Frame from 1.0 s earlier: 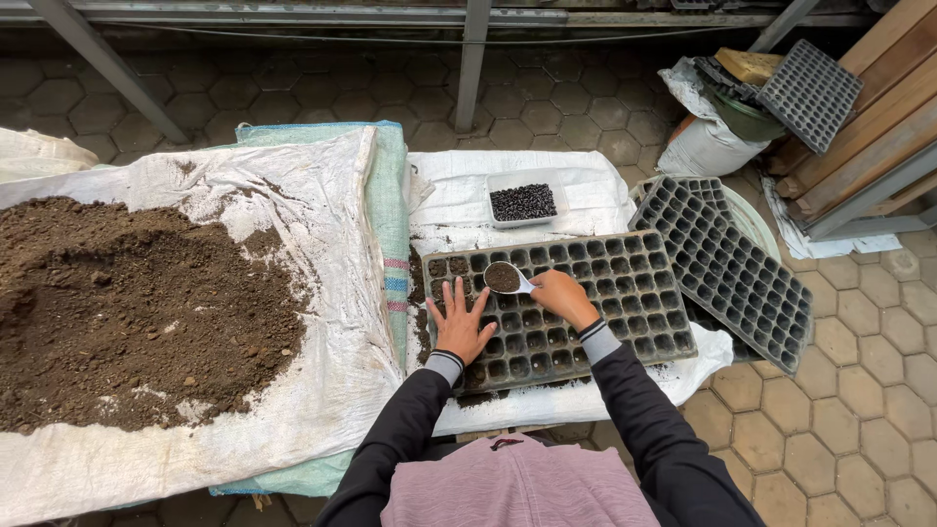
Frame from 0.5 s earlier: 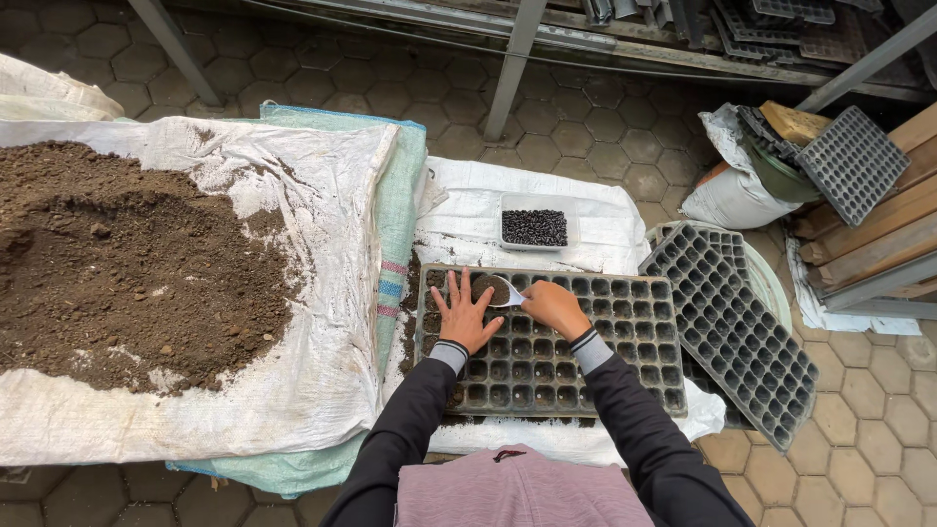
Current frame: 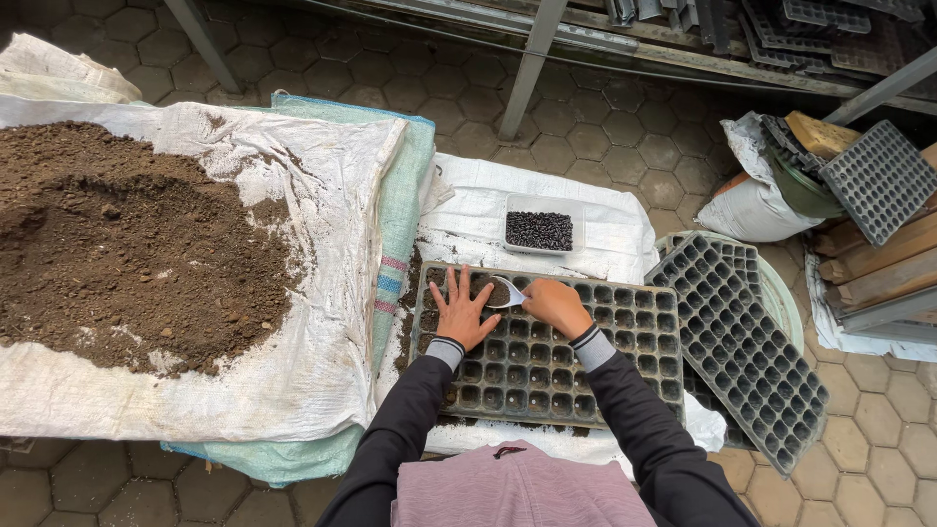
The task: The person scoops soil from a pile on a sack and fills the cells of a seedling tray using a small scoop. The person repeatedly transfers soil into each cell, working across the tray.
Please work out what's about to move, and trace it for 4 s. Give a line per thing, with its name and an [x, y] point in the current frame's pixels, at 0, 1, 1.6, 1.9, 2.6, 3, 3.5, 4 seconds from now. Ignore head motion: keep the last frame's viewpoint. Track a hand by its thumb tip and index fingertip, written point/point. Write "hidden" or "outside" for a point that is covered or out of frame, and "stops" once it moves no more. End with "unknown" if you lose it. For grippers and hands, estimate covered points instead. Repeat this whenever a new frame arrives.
small white plastic scoop: [505, 293] [499, 287] [499, 285] [500, 285] [497, 284] [500, 281] [495, 275] [495, 273]
left hand: [497, 317]/[490, 282] [496, 325]/[492, 283] [485, 321]/[468, 282] [491, 320]/[483, 278] [494, 316]/[487, 278] [494, 327]/[492, 289] [479, 317]/[469, 278] [483, 315]/[467, 274]
right hand: [526, 303]/[524, 298] [522, 290]/[530, 289] stops

